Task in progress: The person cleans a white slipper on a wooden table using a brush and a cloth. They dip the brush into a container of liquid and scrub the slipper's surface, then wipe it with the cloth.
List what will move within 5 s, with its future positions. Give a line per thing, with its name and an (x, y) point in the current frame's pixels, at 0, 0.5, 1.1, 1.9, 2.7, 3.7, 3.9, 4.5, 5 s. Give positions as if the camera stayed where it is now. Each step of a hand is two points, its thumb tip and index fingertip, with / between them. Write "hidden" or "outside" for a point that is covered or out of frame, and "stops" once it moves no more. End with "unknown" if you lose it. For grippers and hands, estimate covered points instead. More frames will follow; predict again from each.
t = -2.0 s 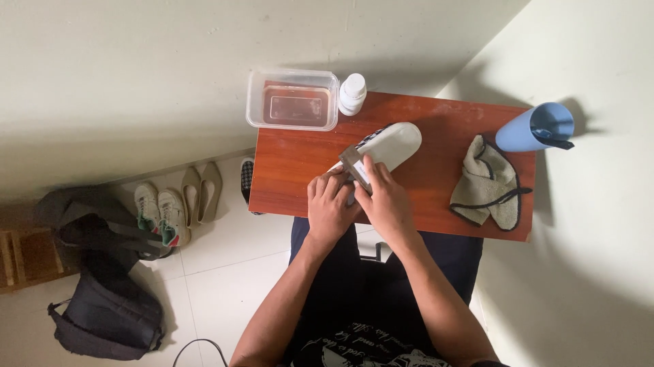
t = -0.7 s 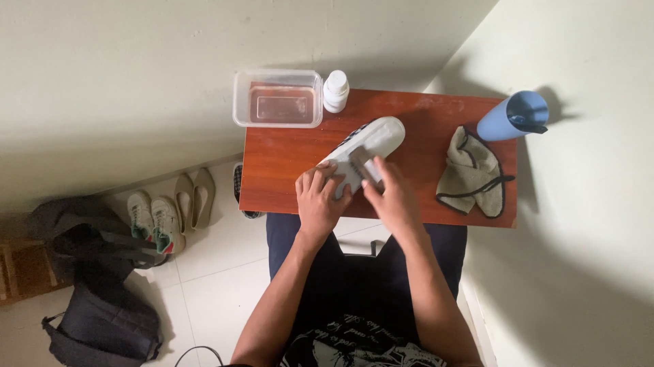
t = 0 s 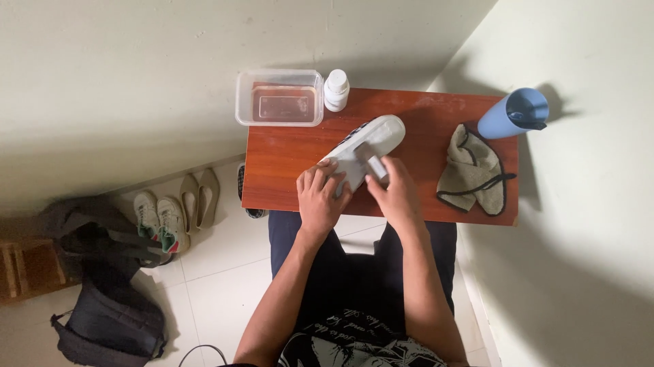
brown scrub brush: (373, 164) (366, 177) (378, 167) (372, 159) (348, 161) (363, 163) (367, 165) (361, 176) (358, 177)
right hand: (365, 178)/(380, 159) (363, 192)/(373, 172) (372, 181)/(386, 158) (366, 171)/(381, 151) (345, 174)/(356, 149) (357, 176)/(371, 155) (359, 178)/(373, 158) (355, 190)/(367, 170) (354, 193)/(363, 171)

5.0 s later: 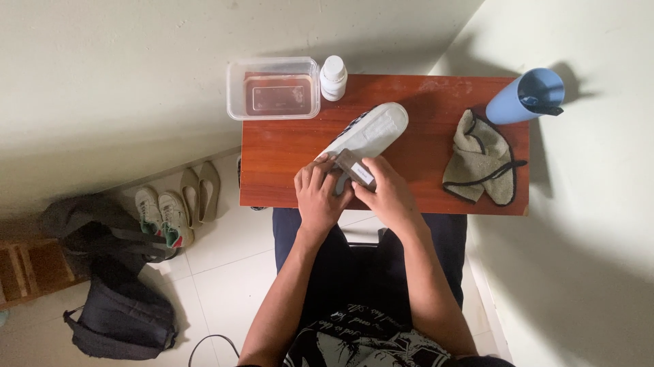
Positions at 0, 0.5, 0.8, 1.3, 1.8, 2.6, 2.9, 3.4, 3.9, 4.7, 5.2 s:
brown scrub brush: (357, 169) (367, 166) (360, 167) (356, 153) (359, 148) (365, 162) (375, 158) (368, 166) (349, 154) (364, 160) (369, 166)
right hand: (353, 186)/(362, 163) (365, 181)/(372, 154) (357, 179)/(363, 153) (350, 168)/(362, 145) (352, 163)/(366, 142) (356, 179)/(372, 156) (367, 175)/(384, 158) (361, 182)/(375, 163) (343, 166)/(355, 153) (357, 172)/(369, 156) (361, 181)/(375, 161)

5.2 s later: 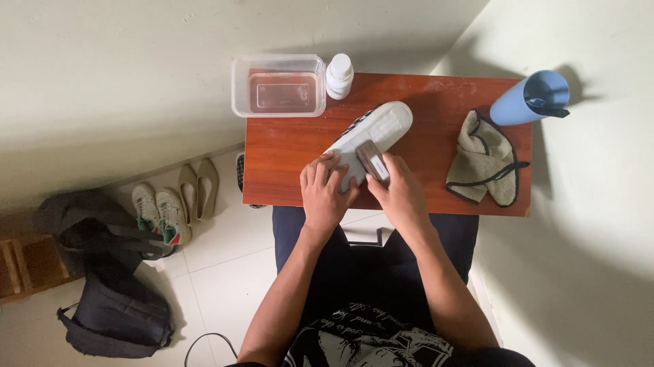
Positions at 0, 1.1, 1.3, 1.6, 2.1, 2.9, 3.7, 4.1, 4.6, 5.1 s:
brown scrub brush: (374, 163) (385, 168) (382, 160) (364, 135) (384, 167) (365, 138) (352, 155) (353, 153) (374, 149) (375, 156)
right hand: (366, 178)/(380, 158) (375, 182)/(391, 162) (372, 172)/(387, 154) (356, 148)/(372, 129) (375, 182)/(392, 161) (361, 156)/(377, 130) (353, 168)/(359, 144) (351, 169)/(362, 144) (368, 166)/(382, 142) (366, 173)/(384, 154)

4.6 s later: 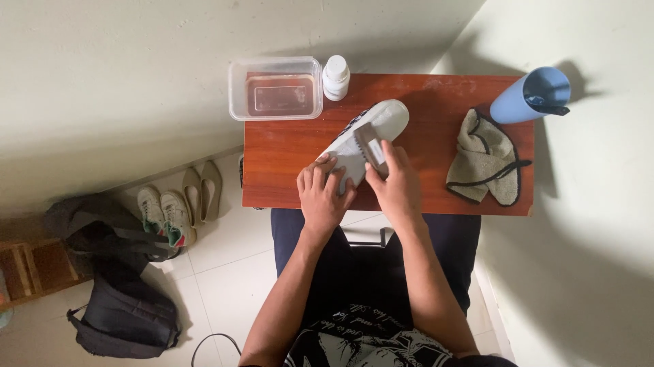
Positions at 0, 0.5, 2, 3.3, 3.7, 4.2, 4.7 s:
brown scrub brush: (372, 149) (374, 156) (365, 160) (364, 144) (360, 140) (336, 152) (347, 143)
right hand: (366, 166)/(380, 141) (365, 173)/(382, 153) (359, 177)/(372, 155) (359, 159)/(377, 139) (356, 157)/(372, 135) (337, 167)/(345, 140) (347, 160)/(358, 134)

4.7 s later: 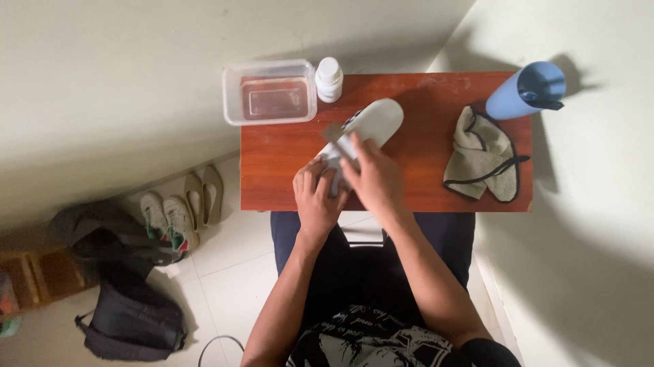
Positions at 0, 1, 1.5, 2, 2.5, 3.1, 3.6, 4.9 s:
brown scrub brush: (342, 145) (371, 147) (386, 143) (373, 151) (389, 143) (379, 143) (361, 128) (389, 131)
white-soled slipper: (358, 139) (372, 125) (378, 125) (377, 125) (379, 125) (376, 125) stops
left hand: (343, 179)/(335, 170) (365, 166)/(349, 153) (363, 173)/(353, 149) (363, 172)/(349, 148) (357, 166)/(342, 142) (360, 173)/(349, 154) stops
right hand: (342, 161)/(353, 135) (370, 169)/(382, 137) (380, 158)/(395, 135) (370, 168)/(379, 140) (380, 160)/(399, 134) (375, 157)/(387, 132) (355, 145)/(365, 116) (379, 149)/(395, 123)

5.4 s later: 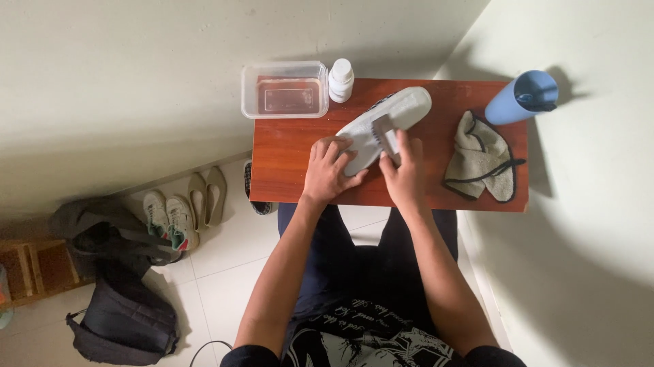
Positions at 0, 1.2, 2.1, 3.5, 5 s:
brown scrub brush: (388, 140) (373, 126) (372, 148) (382, 135) (373, 136)
right hand: (380, 155)/(396, 131) (368, 141)/(384, 117) (370, 162)/(377, 137) (376, 150)/(391, 126) (369, 151)/(380, 126)

